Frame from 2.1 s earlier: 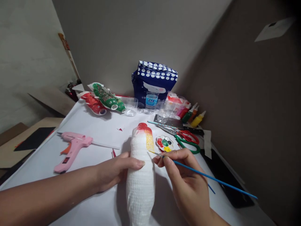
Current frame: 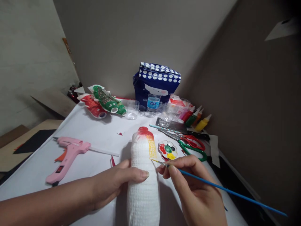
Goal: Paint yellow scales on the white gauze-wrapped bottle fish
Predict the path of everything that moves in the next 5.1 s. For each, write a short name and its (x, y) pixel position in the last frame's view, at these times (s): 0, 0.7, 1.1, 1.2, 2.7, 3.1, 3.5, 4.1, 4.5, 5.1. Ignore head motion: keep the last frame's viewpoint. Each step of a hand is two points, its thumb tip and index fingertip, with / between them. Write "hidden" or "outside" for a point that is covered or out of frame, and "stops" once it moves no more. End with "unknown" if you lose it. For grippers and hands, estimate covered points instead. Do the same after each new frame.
white gauze-wrapped bottle fish: (143, 185) (144, 187) (145, 193) (144, 195) (144, 197) (144, 197) (144, 196) (143, 196) stops
long blue paintbrush with yellow tip: (215, 185) (215, 186) (215, 187) (216, 188) (214, 188) (212, 187) (212, 187) (250, 189) (202, 156) (198, 156)
left hand: (150, 175)/(157, 166) (150, 174)/(156, 165) (151, 173)/(154, 166) (151, 173)/(155, 167) (151, 173)/(153, 169) (151, 173)/(155, 171) (151, 173)/(154, 169) (149, 172)/(153, 172) (147, 172)/(153, 165) (147, 173)/(154, 170)
right hand: (169, 163)/(169, 172) (170, 165)/(171, 171) (171, 165)/(172, 171) (171, 166)/(172, 171) (169, 166)/(170, 172) (168, 167)/(169, 171) (168, 166)/(169, 171) (193, 158)/(195, 162) (178, 153)/(180, 157) (178, 157)/(179, 159)

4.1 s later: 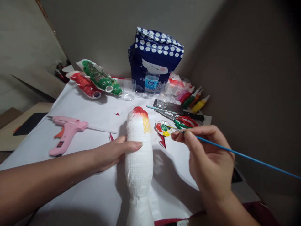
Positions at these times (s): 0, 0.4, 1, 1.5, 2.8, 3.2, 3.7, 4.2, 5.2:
long blue paintbrush with yellow tip: (233, 151) (194, 131) (190, 132) (199, 133) (195, 153) (196, 155) (198, 155) (200, 155) (200, 155)
left hand: (144, 144)/(149, 146) (143, 144)/(148, 141) (142, 145)/(149, 144) (141, 146)/(149, 144) (138, 149)/(149, 144) (139, 148)/(149, 144) (141, 143)/(149, 139) (143, 145)/(152, 141) (142, 146)/(151, 142)
right hand: (186, 131)/(187, 134) (172, 130)/(174, 133) (172, 133)/(173, 135) (175, 130)/(176, 133) (160, 138)/(160, 142) stops

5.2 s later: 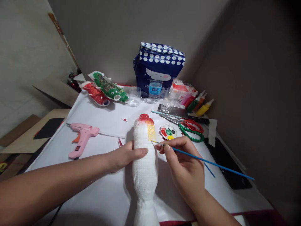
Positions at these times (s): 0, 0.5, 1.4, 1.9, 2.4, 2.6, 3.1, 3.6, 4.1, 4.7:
long blue paintbrush with yellow tip: (201, 159) (234, 159) (193, 137) (221, 163) (195, 155) (193, 155) (196, 156) stops
right hand: (166, 144)/(165, 148) (188, 137)/(189, 141) (176, 138)/(177, 140) (174, 146)/(177, 150) (167, 141)/(169, 147) (166, 142)/(168, 146) (166, 143)/(167, 146) stops

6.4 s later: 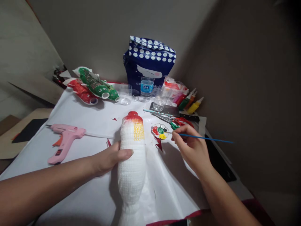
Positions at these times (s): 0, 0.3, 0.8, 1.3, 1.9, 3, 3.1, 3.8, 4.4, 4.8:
long blue paintbrush with yellow tip: (198, 137) (190, 153) (182, 152) (185, 153) (184, 154) (186, 155) (186, 156) (186, 157) (186, 156) (206, 136)
right hand: (172, 133)/(174, 137) (161, 142)/(163, 147) (155, 142)/(158, 146) (156, 142)/(159, 147) (156, 142)/(158, 146) (156, 143)/(157, 147) (156, 144)/(157, 148) (155, 145)/(157, 149) (155, 144)/(157, 148) (172, 131)/(173, 134)

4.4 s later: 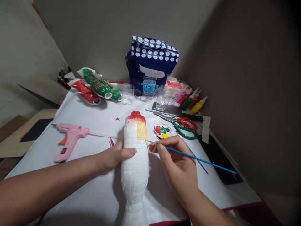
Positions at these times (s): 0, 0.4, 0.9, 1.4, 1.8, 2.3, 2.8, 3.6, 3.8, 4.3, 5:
long blue paintbrush with yellow tip: (190, 156) (210, 135) (188, 135) (187, 136) (216, 152) (187, 157) stops
right hand: (158, 144)/(160, 147) (175, 130)/(176, 133) (171, 135)/(172, 137) (170, 136)/(171, 137) (176, 139)/(177, 142) (156, 145)/(158, 149) (156, 146)/(158, 149) (157, 146)/(158, 150) (159, 144)/(160, 147) (157, 146)/(157, 147) (157, 146)/(157, 148)

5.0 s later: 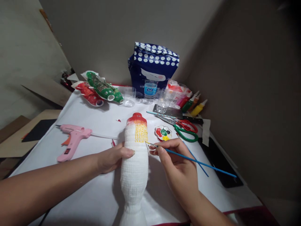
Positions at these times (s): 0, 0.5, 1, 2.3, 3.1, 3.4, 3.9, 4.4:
long blue paintbrush with yellow tip: (190, 159) (216, 144) (189, 138) (189, 161) stops
left hand: (135, 153)/(150, 152) (132, 156)/(147, 152) (132, 163)/(149, 152) (135, 163)/(151, 153) stops
right hand: (158, 147)/(159, 150) (178, 135)/(180, 137) (172, 137)/(173, 140) (161, 148)/(163, 152) (163, 148)/(164, 152) (161, 148)/(162, 152) stops

